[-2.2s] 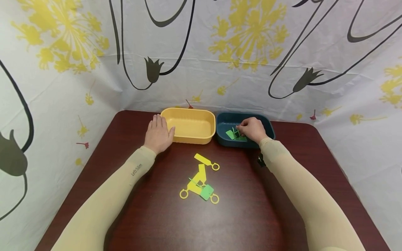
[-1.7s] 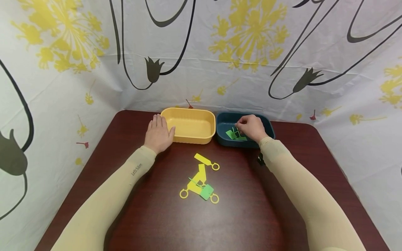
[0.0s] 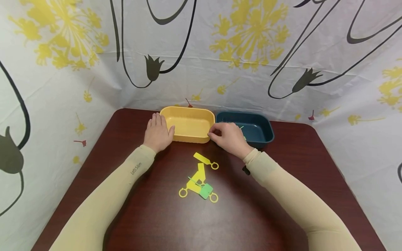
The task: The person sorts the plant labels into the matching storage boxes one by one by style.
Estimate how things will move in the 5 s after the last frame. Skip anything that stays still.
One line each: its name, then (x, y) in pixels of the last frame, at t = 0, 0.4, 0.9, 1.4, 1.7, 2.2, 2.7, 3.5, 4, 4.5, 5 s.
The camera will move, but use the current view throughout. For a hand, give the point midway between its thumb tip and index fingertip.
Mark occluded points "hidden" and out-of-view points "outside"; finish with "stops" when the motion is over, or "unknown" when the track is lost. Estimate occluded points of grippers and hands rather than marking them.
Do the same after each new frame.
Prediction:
green T-shaped plant label: (205, 190) (205, 190) (205, 190) (205, 190) (205, 190) (205, 190) (206, 189) (208, 186) (210, 176) (216, 160) (219, 148)
right hand: (212, 135) (205, 144) (197, 157) (192, 170) (192, 175) (192, 179) (192, 180) (193, 176) (196, 162) (205, 145) (211, 132)

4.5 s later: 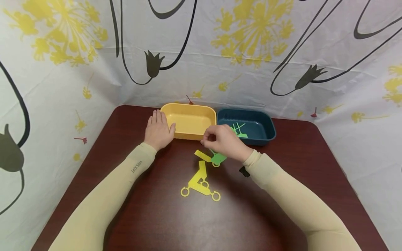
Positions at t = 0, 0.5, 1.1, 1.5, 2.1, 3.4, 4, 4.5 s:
green T-shaped plant label: (217, 158) (221, 146) (227, 132) (233, 127) (237, 124) (236, 131) stops
right hand: (207, 143) (212, 131) (223, 116) (232, 109) (241, 108) (245, 117) (245, 122) (245, 122)

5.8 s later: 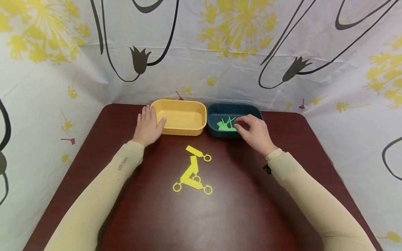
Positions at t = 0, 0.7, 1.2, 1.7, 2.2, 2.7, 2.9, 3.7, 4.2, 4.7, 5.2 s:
yellow plant label with ring: (187, 174) (187, 174) (187, 174) (187, 174) (187, 174) (187, 174) (191, 175) (192, 185) (193, 187) (194, 183) (194, 174)
left hand: (162, 111) (163, 112) (178, 125) (192, 149) (197, 171) (197, 182) (195, 184) (193, 184) (194, 187) (198, 184) (196, 174)
right hand: (239, 124) (255, 118) stops

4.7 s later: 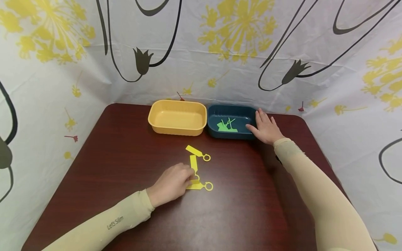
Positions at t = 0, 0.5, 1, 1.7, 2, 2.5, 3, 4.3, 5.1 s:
yellow plant label with ring: (193, 181) (193, 172) (186, 146) (184, 125) (183, 118) (181, 112) (176, 113) (174, 119) (170, 120)
left hand: (197, 182) (195, 172) (188, 148) (185, 126) (186, 119) (184, 112) (176, 112) stops

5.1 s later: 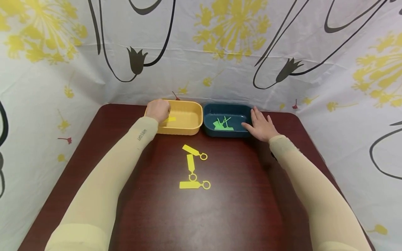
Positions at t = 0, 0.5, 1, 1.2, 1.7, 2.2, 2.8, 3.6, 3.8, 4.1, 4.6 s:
left hand: (170, 112) (172, 101) (173, 102) (176, 105) (183, 113) (190, 130) (196, 155) (197, 169) (197, 170) (197, 173) (195, 174)

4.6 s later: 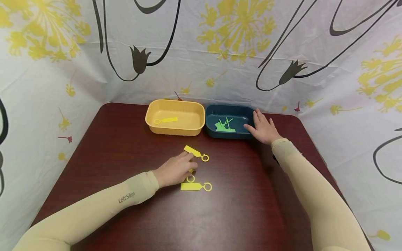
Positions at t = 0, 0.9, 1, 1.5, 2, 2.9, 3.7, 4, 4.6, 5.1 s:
yellow plant label with ring: (191, 169) (192, 159) (191, 159) (189, 161) (189, 166) (191, 165) (192, 166) (195, 167) (195, 148) (191, 132)
left hand: (197, 175) (197, 177) (197, 175) (187, 171) (183, 169) (190, 167) (193, 166) (195, 169) (195, 152) (191, 135)

